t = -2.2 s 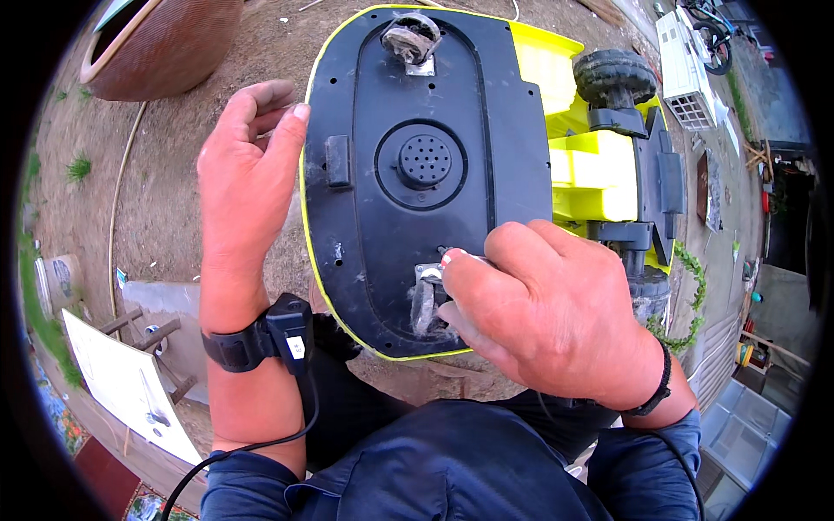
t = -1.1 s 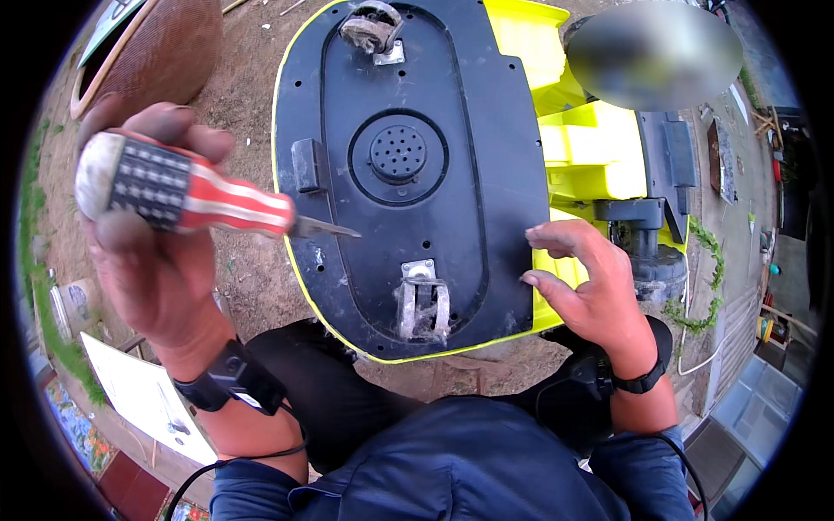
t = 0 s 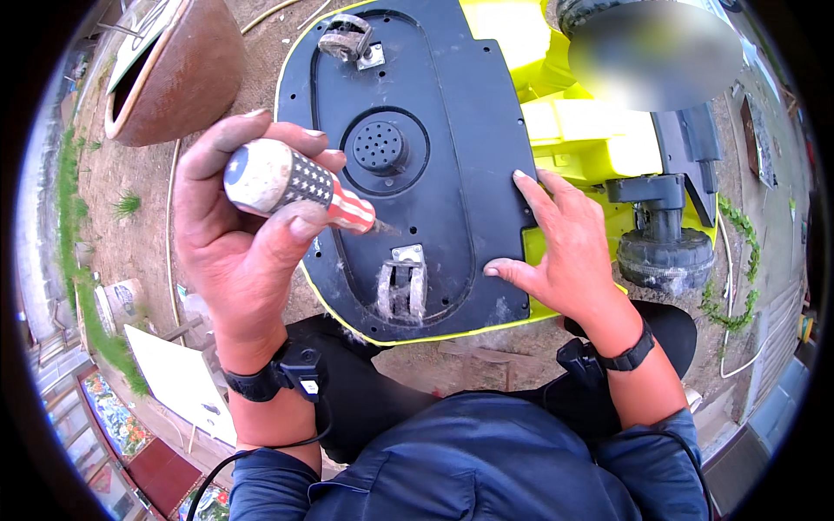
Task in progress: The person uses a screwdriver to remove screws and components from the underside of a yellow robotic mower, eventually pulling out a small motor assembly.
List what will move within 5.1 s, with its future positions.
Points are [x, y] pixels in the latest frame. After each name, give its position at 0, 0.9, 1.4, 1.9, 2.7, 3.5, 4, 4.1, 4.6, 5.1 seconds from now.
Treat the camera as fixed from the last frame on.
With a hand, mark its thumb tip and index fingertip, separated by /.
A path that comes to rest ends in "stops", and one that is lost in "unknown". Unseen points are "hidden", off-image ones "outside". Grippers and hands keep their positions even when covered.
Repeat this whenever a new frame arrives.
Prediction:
screwdriver with American flag handle: [302, 189] [357, 216] [387, 277] [390, 242] [274, 349] [415, 360] [434, 347] [434, 347] [427, 337] [440, 337]
left hand: [311, 215]/[256, 108] [388, 240]/[332, 160] [385, 289]/[408, 261] [390, 264]/[391, 229] [282, 359]/[239, 334] [401, 373]/[414, 365] [417, 374]/[463, 359] [416, 371]/[462, 356] [436, 344]/[402, 330] [444, 344]/[412, 330]
right hand: [499, 267]/[521, 178] [490, 258]/[517, 174] [488, 255]/[517, 173] [483, 251]/[512, 170] [483, 258]/[512, 164] stops

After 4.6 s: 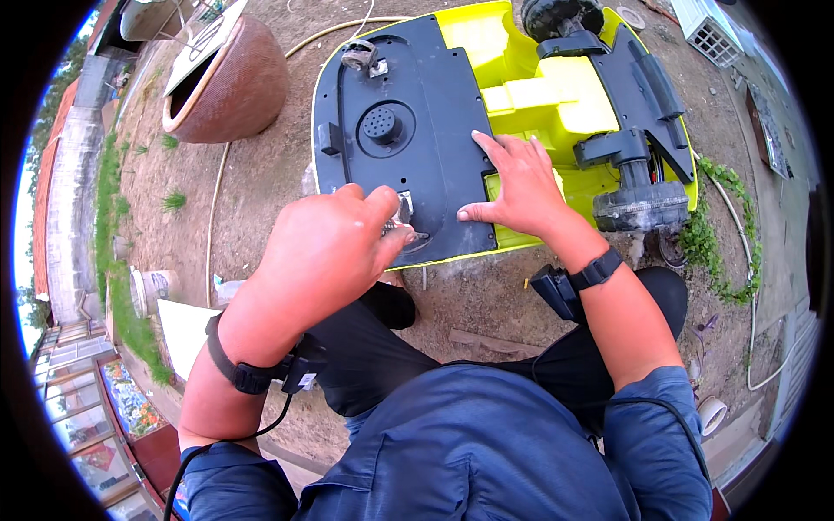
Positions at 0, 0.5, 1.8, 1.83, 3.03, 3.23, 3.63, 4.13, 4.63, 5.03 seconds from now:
screwdriver with American flag handle: [394, 229] [404, 230] [400, 228] [399, 228] [440, 216] [455, 218] [448, 236] [452, 215] [444, 223] [440, 225]
left hand: [402, 238]/[375, 220] [407, 238]/[381, 219] [401, 243]/[404, 208] [399, 244]/[404, 207] [460, 227]/[426, 185] [467, 233]/[440, 197] [457, 256]/[451, 201] [474, 240]/[449, 200] [471, 248]/[449, 201] [466, 247]/[447, 204]
right hand: [464, 215]/[481, 135] [465, 213]/[480, 134] [479, 261]/[470, 197] [479, 261]/[470, 197] [443, 271]/[451, 208] [429, 243]/[453, 201] [445, 255]/[433, 222] [447, 240]/[445, 201] [445, 244]/[420, 197] [457, 242]/[413, 203]

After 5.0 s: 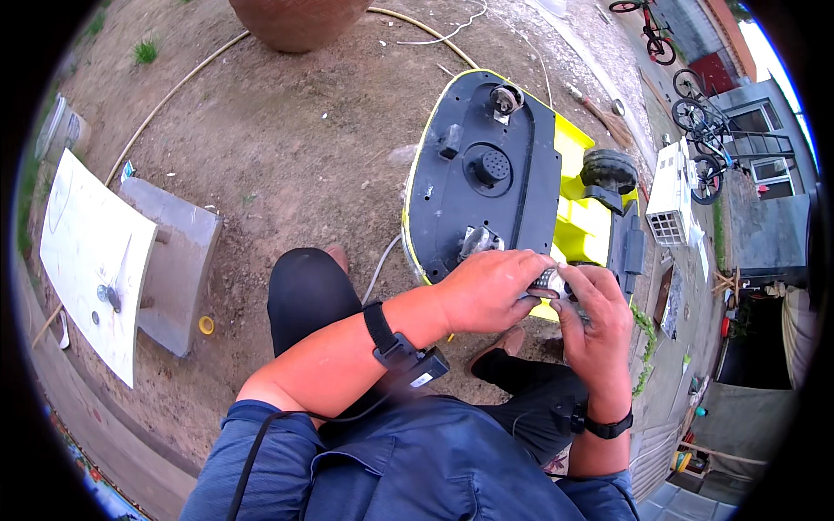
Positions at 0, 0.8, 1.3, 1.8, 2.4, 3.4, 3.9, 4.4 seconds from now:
left hand: [539, 304]/[546, 270] [530, 294]/[529, 265] [525, 294]/[532, 265] [529, 298]/[533, 264] [535, 309]/[542, 273] [524, 297]/[539, 261] stops
right hand: [561, 302]/[566, 266] [557, 298]/[570, 265] [556, 298]/[569, 266] [552, 298]/[568, 269] [540, 311]/[555, 274] [546, 293]/[566, 255] [544, 300]/[556, 260] [543, 304]/[558, 254]

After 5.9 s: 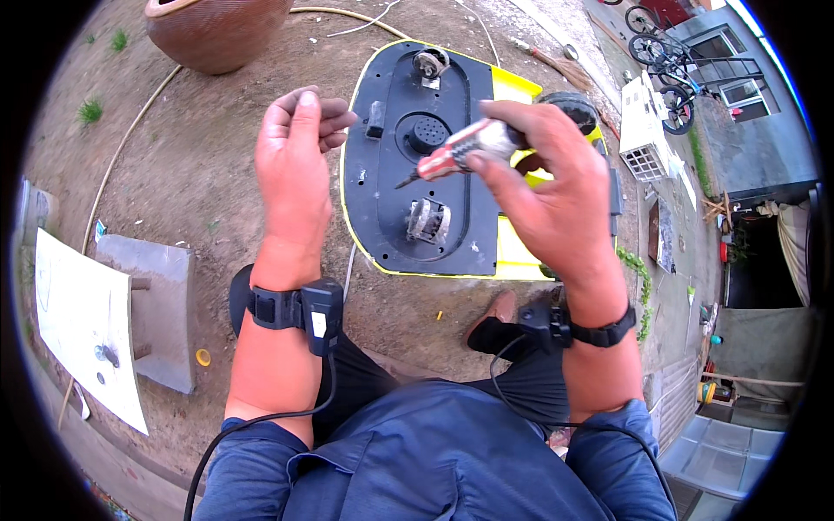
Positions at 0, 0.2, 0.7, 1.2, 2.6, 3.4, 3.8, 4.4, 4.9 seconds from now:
screwdriver with American flag handle: [459, 151] [408, 143] [387, 147] [382, 144] [380, 153] [386, 147] [385, 155] stops
left hand: [308, 96]/[317, 93] [293, 98]/[304, 95] [296, 98]/[307, 96] [319, 103]/[319, 98] [389, 180]/[377, 158] [388, 179]/[373, 160] [387, 179]/[376, 159] [383, 181]/[372, 160] [393, 180]/[377, 159]
right hand: [483, 159]/[489, 108] [417, 155]/[428, 103] [389, 164]/[395, 117] [362, 159]/[403, 132] [391, 163]/[390, 135] [383, 160]/[385, 123] [387, 167]/[379, 135] [378, 167]/[370, 130] [383, 169]/[376, 134]

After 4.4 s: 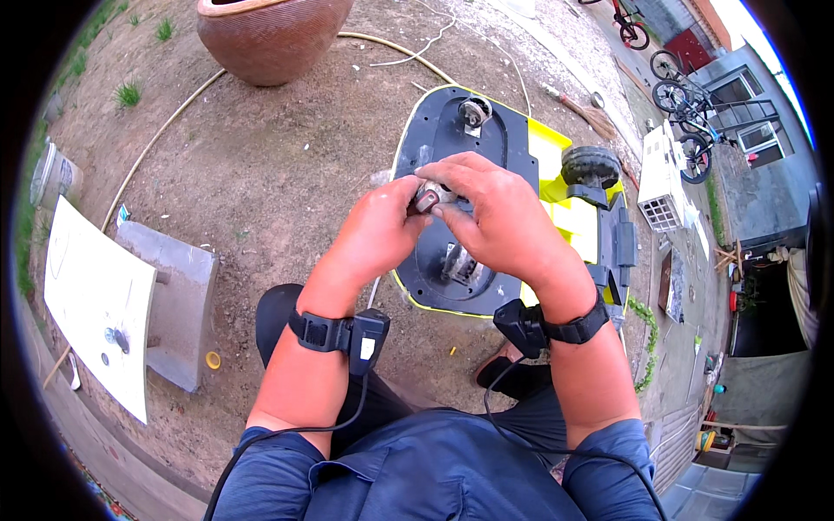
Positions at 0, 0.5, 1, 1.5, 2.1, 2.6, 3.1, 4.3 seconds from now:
right hand: [430, 211]/[426, 175] [435, 213]/[431, 180] [437, 208]/[431, 176] [432, 217]/[425, 187] [434, 199]/[433, 169] [440, 209]/[432, 177] [442, 198]/[444, 166] [434, 203]/[432, 169]

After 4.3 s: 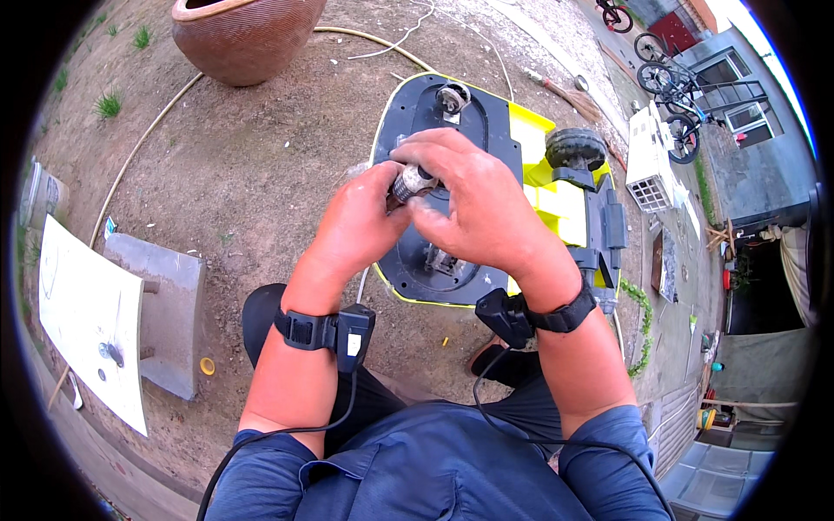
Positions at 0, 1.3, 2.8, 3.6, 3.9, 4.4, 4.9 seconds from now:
screwdriver with American flag handle: [407, 185] [413, 176] [408, 118] [406, 125] stops
left hand: [411, 208]/[406, 179] [409, 205]/[403, 185] [320, 128]/[325, 124] [337, 131]/[335, 124] [339, 132]/[336, 123] stops
right hand: [410, 194]/[406, 158] [426, 190]/[421, 157] [398, 111]/[429, 101] [413, 116]/[411, 97] [411, 116]/[410, 96] [410, 122]/[405, 103] [403, 115]/[415, 102]

